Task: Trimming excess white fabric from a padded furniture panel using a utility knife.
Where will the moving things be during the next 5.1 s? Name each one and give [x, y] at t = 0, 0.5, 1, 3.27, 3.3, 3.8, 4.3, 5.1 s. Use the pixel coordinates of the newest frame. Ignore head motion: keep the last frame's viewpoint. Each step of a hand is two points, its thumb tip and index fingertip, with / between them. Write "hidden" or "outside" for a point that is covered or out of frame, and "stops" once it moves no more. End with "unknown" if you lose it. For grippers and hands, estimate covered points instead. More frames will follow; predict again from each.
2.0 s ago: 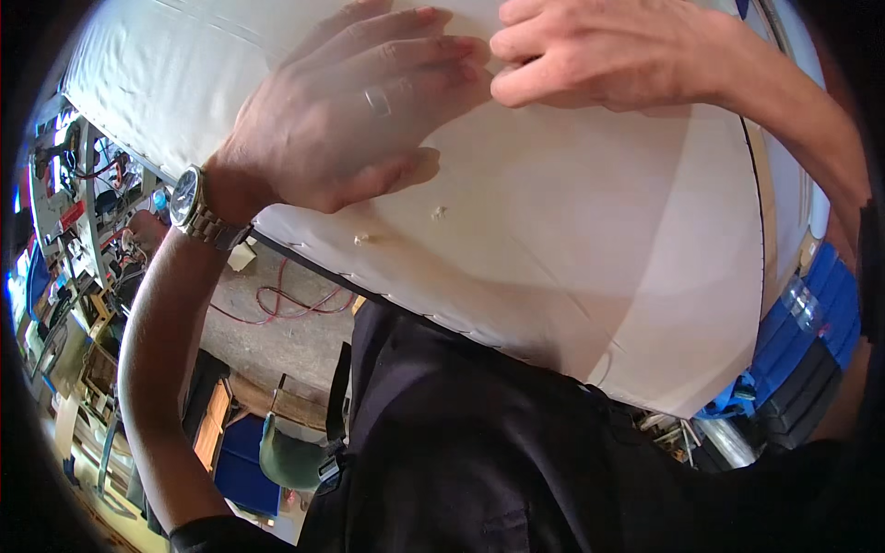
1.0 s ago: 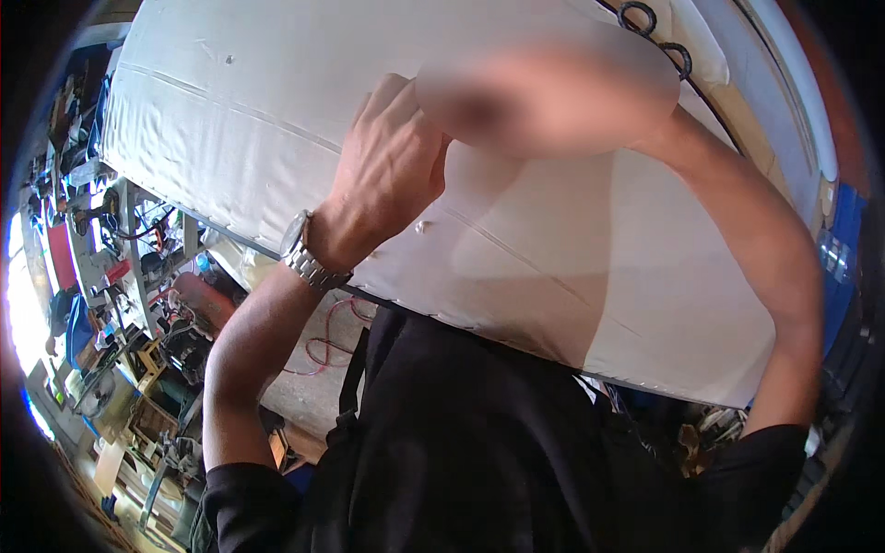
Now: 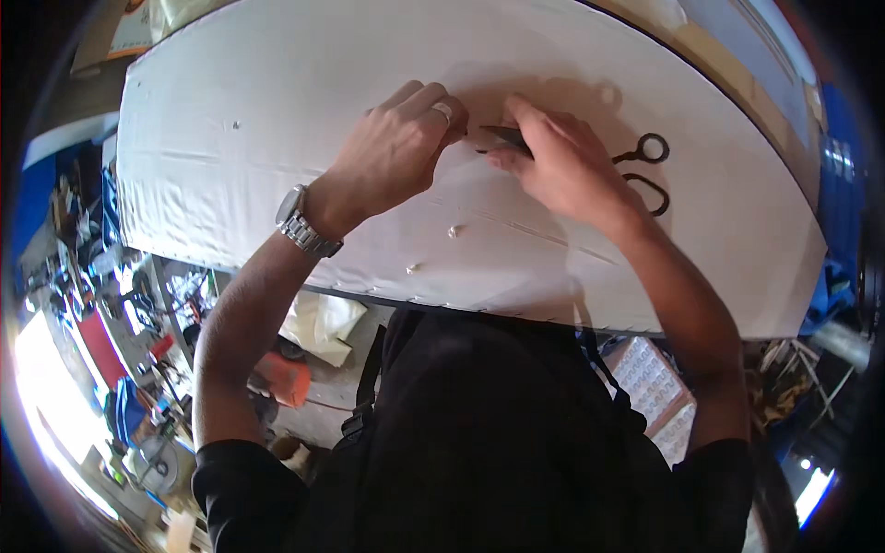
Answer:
black-handled metal scissors: [581, 156] [560, 175] [624, 285] [756, 163] [754, 156] [760, 142] [763, 141] [760, 174]
left hand: [447, 131]/[454, 126] [447, 114]/[457, 110] [460, 259]/[483, 205] [692, 192]/[708, 146] [691, 198]/[709, 153] [693, 207]/[711, 160] [695, 207]/[709, 162] unknown
right hand: [498, 156]/[513, 126] [464, 138]/[486, 133] [628, 222]/[625, 231] [718, 144]/[724, 130] [712, 134]/[717, 117] [714, 135]/[713, 113] [723, 132]/[711, 112] [712, 142]/[722, 128]

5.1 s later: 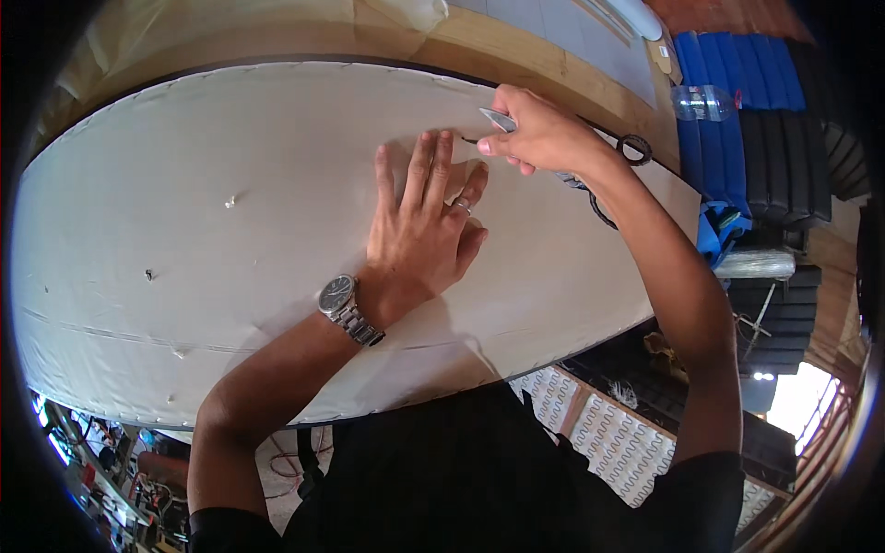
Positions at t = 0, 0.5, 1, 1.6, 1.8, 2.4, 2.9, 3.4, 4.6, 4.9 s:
black-handled metal scissors: [563, 158] [523, 211] [519, 215] [499, 218] [523, 196] [549, 140] [524, 89] [455, 91] [547, 88] [537, 106]
right hand: [478, 145]/[500, 121] [470, 148]/[496, 149] [469, 159]/[488, 149] [468, 147]/[490, 141] [469, 144]/[484, 140] [473, 136]/[486, 129] [464, 124]/[467, 114] [457, 115]/[441, 118] [495, 105]/[486, 100] [478, 122]/[474, 104]

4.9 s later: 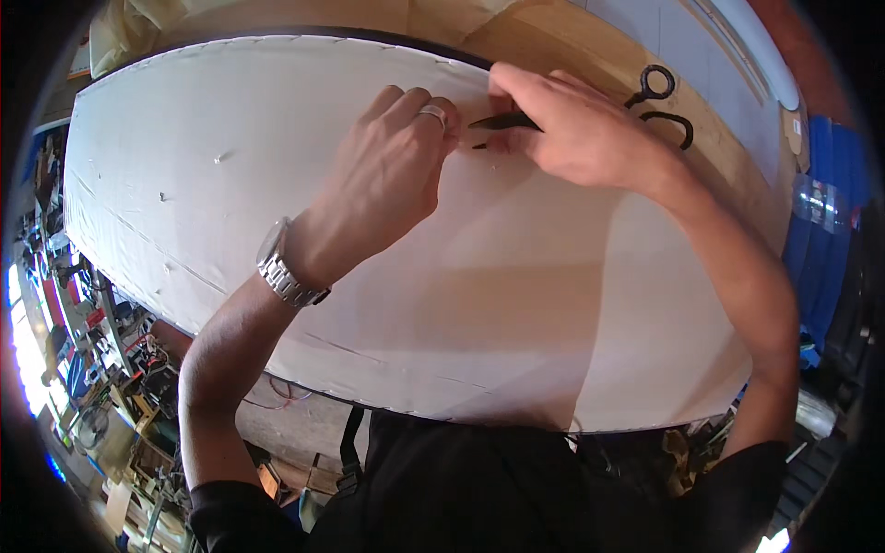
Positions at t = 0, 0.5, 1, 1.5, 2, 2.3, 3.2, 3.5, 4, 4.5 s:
black-handled metal scissors: [588, 124] [587, 126] [597, 141] [610, 261] [485, 409] [469, 417] [469, 428] [461, 441] [416, 430] [414, 432]
left hand: [437, 141]/[448, 138] [436, 184]/[451, 165] [469, 235]/[486, 188] [368, 357]/[403, 335] [357, 390]/[395, 387] [345, 391]/[386, 396] [351, 395]/[382, 393] [347, 393]/[382, 392] [338, 396]/[374, 398] [332, 393]/[366, 396]
right hand: [497, 126]/[505, 103] [500, 139]/[516, 113] [500, 137]/[525, 117] [540, 241]/[561, 226] [422, 373]/[447, 354] [411, 368]/[435, 356] [415, 371]/[434, 352] [414, 376]/[451, 372] [411, 383]/[441, 391] [412, 380]/[435, 392]

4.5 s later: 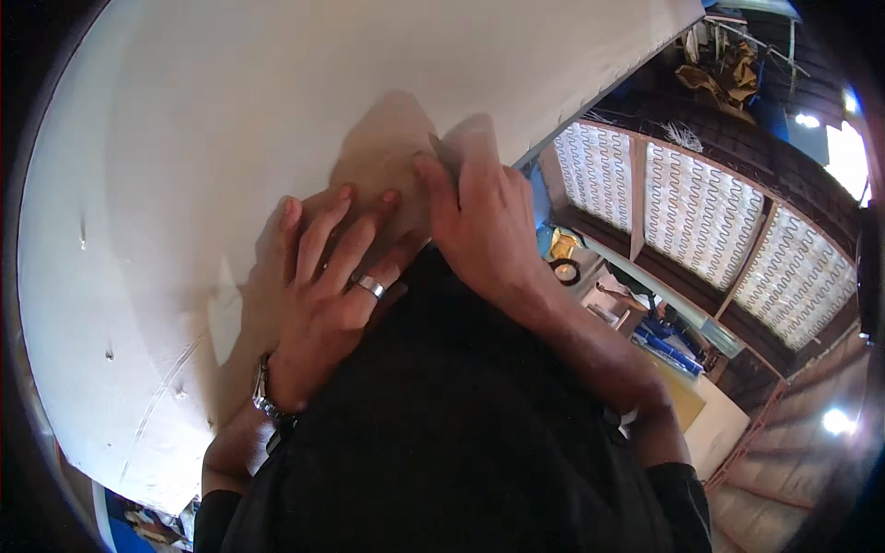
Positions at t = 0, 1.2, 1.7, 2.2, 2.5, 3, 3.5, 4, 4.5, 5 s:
black-handled metal scissors: [491, 207] [226, 72] [186, 195] [187, 139] [190, 103] [235, 111] [273, 112] [319, 143] [318, 153] [401, 43]
left hand: [389, 280]/[413, 236] [330, 236]/[295, 210] [293, 259]/[258, 252] [260, 261]/[222, 255] [246, 215]/[232, 211] [245, 223]/[235, 217] [244, 222]/[239, 218] [245, 220]/[240, 212] [248, 222]/[243, 212] [170, 265]/[143, 256]
right hand: [423, 165]/[457, 149] [270, 136]/[265, 147] [231, 196]/[227, 205] [207, 185]/[202, 193] [234, 149]/[217, 144] [240, 187]/[221, 177] [251, 174]/[236, 174] [264, 202]/[261, 178] [266, 193]/[261, 187] [333, 45]/[353, 34]

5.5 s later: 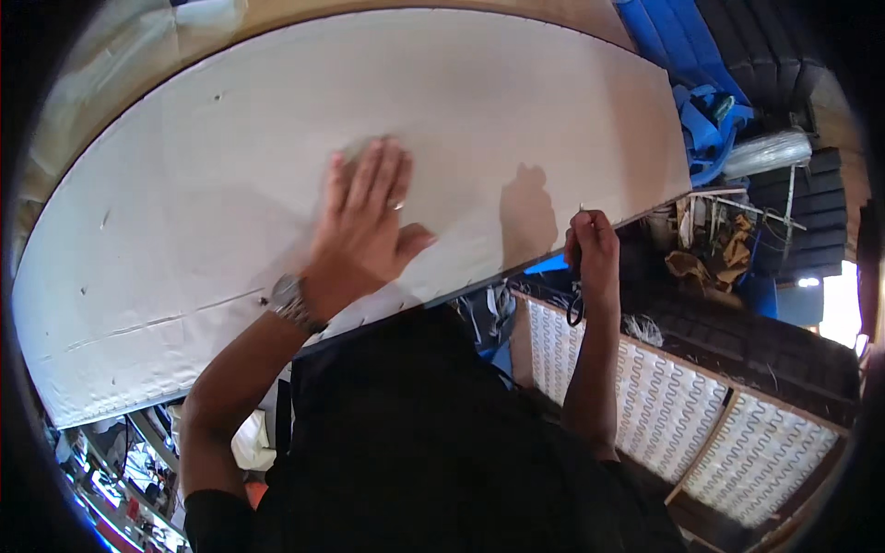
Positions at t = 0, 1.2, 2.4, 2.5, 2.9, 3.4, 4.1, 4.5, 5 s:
black-handled metal scissors: [577, 270] [567, 109] [565, 167] [567, 164] [567, 152] [539, 196] [569, 113] [528, 60] [487, 47]
left hand: [430, 236]/[407, 156] [499, 237]/[502, 179] [499, 237]/[512, 176] [500, 235]/[513, 174] [498, 235]/[512, 176] [496, 238]/[511, 182] [489, 238]/[504, 183] [493, 233]/[493, 181] [476, 229]/[470, 185]
right hand: [579, 213]/[572, 225] [501, 128]/[497, 103] [508, 146]/[527, 138] [507, 146]/[526, 137] [502, 135]/[520, 120] [508, 137]/[525, 140] [510, 124]/[514, 117] [498, 113]/[490, 112] [476, 108]/[466, 103]

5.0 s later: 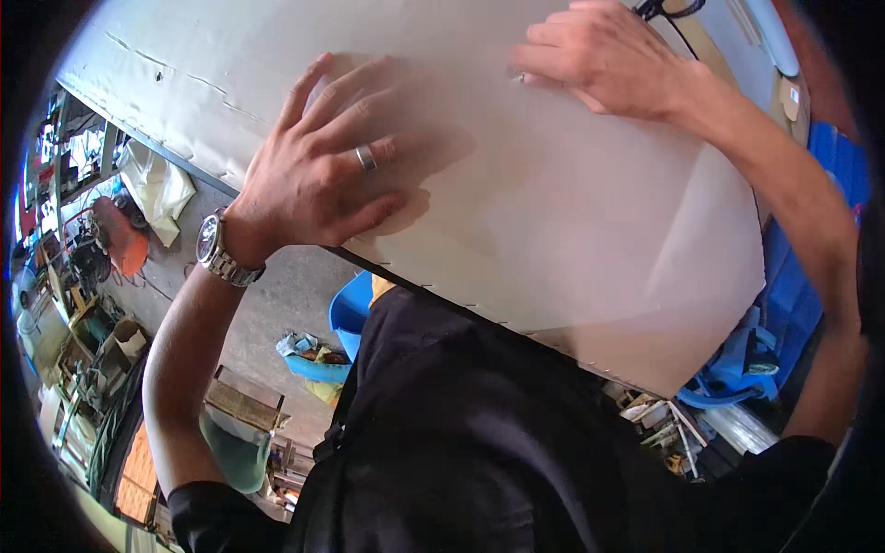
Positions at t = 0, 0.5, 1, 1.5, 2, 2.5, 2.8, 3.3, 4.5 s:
black-handled metal scissors: [615, 25] [613, 29] [655, 59] [642, 56] [648, 72] [618, 197] [581, 298] [576, 292] [555, 283]
left hand: [396, 189]/[435, 135] [491, 97]/[512, 64] [493, 79]/[511, 70] [494, 72]/[516, 66] [483, 72]/[508, 67] [500, 64]/[523, 68] [517, 142]/[536, 149] [519, 156]/[541, 169] [524, 137]/[543, 144]
right hand: [538, 73]/[533, 58] [584, 68]/[569, 57] [590, 83]/[578, 65] [576, 80]/[562, 64] [556, 87]/[542, 76] [553, 149]/[578, 131] [548, 254]/[584, 254] [537, 214]/[566, 218] [536, 198]/[567, 217]

